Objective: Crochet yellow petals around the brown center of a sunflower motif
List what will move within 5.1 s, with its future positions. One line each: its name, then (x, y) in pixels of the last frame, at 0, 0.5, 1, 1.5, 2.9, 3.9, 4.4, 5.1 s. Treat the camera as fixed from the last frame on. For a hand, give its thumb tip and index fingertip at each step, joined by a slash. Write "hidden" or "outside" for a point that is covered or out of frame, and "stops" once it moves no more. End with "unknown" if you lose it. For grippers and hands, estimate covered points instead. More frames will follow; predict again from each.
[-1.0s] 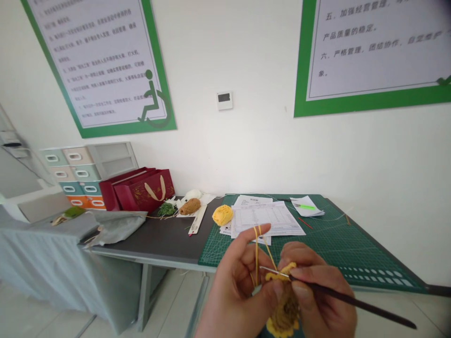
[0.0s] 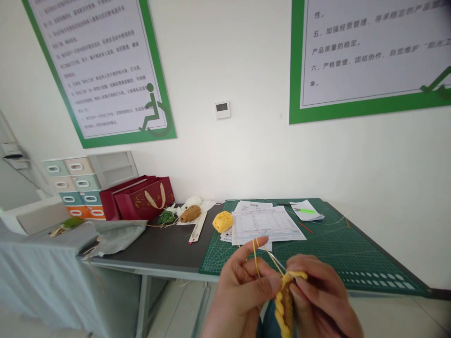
crochet hook with dark handle: (304, 287) (324, 295) (321, 279) (327, 284) (337, 285) (328, 329) (322, 318) (345, 289)
yellow and brown crocheted sunflower: (285, 304) (285, 307) (285, 310) (282, 311) (281, 324) (280, 309) (286, 314) (279, 307)
left hand: (288, 278)/(266, 239) (285, 281)/(272, 244) (280, 277)/(262, 241) (277, 280)/(267, 250) (282, 288)/(269, 251) (282, 283)/(268, 248) (291, 293)/(264, 245) (282, 279)/(260, 239)
right hand: (296, 285)/(298, 288) (298, 283)/(298, 284) (306, 284)/(301, 280) (304, 286)/(300, 282) (329, 297)/(315, 291) (320, 330)/(315, 335) (316, 309)/(316, 323) (323, 286)/(315, 286)

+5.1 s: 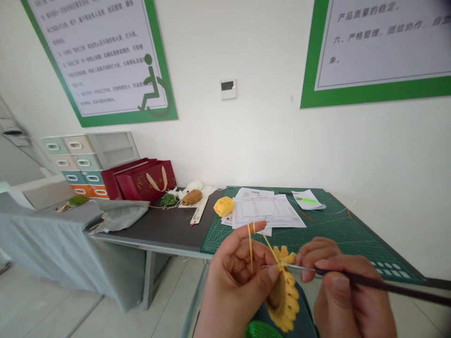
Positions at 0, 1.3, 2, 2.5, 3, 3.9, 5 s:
crochet hook with dark handle: (356, 279) (308, 300) (352, 306) (341, 269) (342, 268) (344, 267) (336, 308)
yellow and brown crocheted sunflower: (282, 291) (286, 294) (299, 307) (289, 297) (297, 306) (296, 306) (289, 299)
left hand: (287, 265)/(264, 224) (300, 279)/(279, 239) (304, 284)/(287, 240) (302, 278)/(288, 250) (305, 283)/(285, 242) (303, 277)/(285, 247) (298, 272)/(283, 251)
right hand: (331, 274)/(322, 273) (299, 281)/(309, 286) (330, 301)/(331, 294) (332, 265)/(319, 272) unknown

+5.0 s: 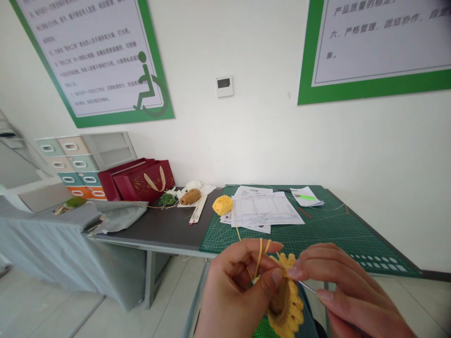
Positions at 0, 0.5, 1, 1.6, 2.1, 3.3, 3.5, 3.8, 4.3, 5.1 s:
crochet hook with dark handle: (331, 305) (310, 300) (294, 285) (315, 257) (322, 300) (340, 304) (342, 304) (324, 260) (297, 276) (346, 278)
yellow and brown crocheted sunflower: (285, 297) (290, 295) (284, 267) (282, 284) (299, 295) (294, 289) (298, 293) (285, 304) (286, 280) (288, 305)
left hand: (294, 270)/(279, 249) (300, 276)/(281, 250) (290, 260)/(273, 239) (289, 265)/(272, 263) (299, 295)/(273, 277) (302, 296)/(292, 246) (298, 302)/(292, 247) (294, 297)/(285, 254) (299, 280)/(275, 227) (298, 285)/(278, 235)
right hand: (332, 303)/(318, 300) (316, 296)/(303, 303) (287, 278)/(293, 289) (305, 250)/(303, 265) (321, 296)/(316, 296) unknown

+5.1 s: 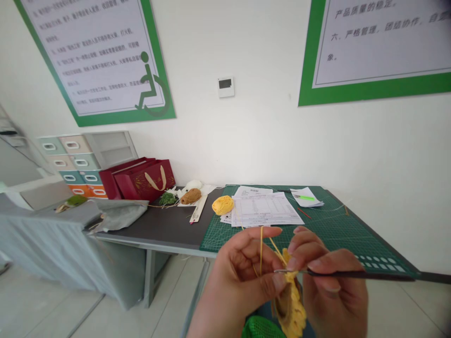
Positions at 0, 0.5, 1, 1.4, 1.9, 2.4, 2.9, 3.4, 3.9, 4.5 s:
crochet hook with dark handle: (345, 274) (352, 267) (366, 281) (367, 287) (313, 300) (309, 294) (341, 256) (339, 260) (338, 263) (337, 298)
yellow and brown crocheted sunflower: (289, 300) (284, 298) (285, 299) (283, 296) (286, 284) (278, 266) (279, 286) (282, 265) (282, 279) (295, 288)
left hand: (298, 281)/(279, 233) (290, 277)/(277, 239) (293, 270)/(277, 241) (291, 269)/(279, 241) (289, 266)/(268, 232) (281, 253)/(261, 222) (282, 256)/(265, 229) (289, 261)/(274, 231) (286, 269)/(278, 244) (291, 288)/(255, 264)
right hand: (322, 278)/(315, 273) (337, 272)/(326, 270) (330, 278)/(325, 278) (329, 282)/(323, 282) (298, 298)/(301, 297) (291, 274)/(293, 280) (318, 250)/(313, 265) unknown

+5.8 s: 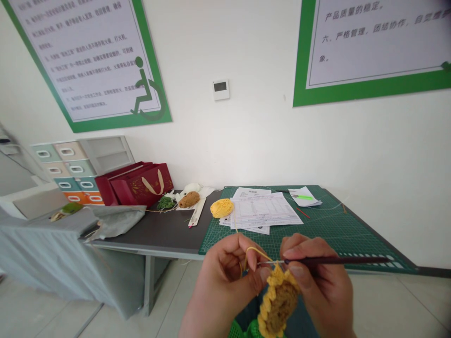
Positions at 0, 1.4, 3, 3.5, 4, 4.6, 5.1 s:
crochet hook with dark handle: (328, 261) (341, 260) (296, 281) (319, 257) (345, 286) (333, 272) (362, 269)
yellow and brown crocheted sunflower: (279, 300) (304, 293) (283, 279) (288, 291) (300, 281) (298, 291) (295, 289)
left hand: (285, 272)/(253, 275) (313, 277)/(270, 260) (289, 260)/(259, 262) (293, 263)/(267, 263) (297, 289)/(275, 271) (296, 279)/(267, 269) (290, 296)/(262, 270)
right hand: (291, 262)/(289, 261) (335, 266)/(321, 266) (287, 283)/(291, 287) (308, 254)/(306, 263) (340, 282)/(332, 279) (311, 269)/(308, 271) (346, 269)/(333, 269)

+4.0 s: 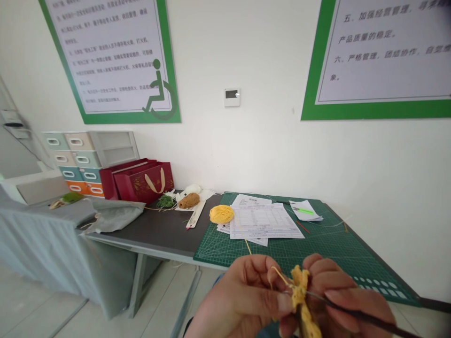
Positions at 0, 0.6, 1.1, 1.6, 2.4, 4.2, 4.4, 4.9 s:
crochet hook with dark handle: (349, 313) (337, 296) (368, 297) (326, 279) (312, 244) (384, 254) (333, 242) (321, 245)
yellow and brown crocheted sunflower: (302, 302) (299, 313) (296, 310) (288, 307) (309, 305) (382, 311) (339, 302) (329, 300)
left hand: (299, 310)/(275, 288) (298, 300)/(267, 284) (291, 318)/(262, 285) (297, 294)/(258, 273) (237, 225)/(219, 248) (247, 269)/(255, 236) (302, 292)/(290, 252) (301, 285)/(288, 264)
right hand: (344, 308)/(335, 304) (313, 290)/(310, 292) (351, 295)/(336, 293) (301, 271)/(293, 273) (302, 242)/(297, 255) (363, 259)/(356, 270) (327, 239)/(323, 254) (319, 244)/(312, 256)

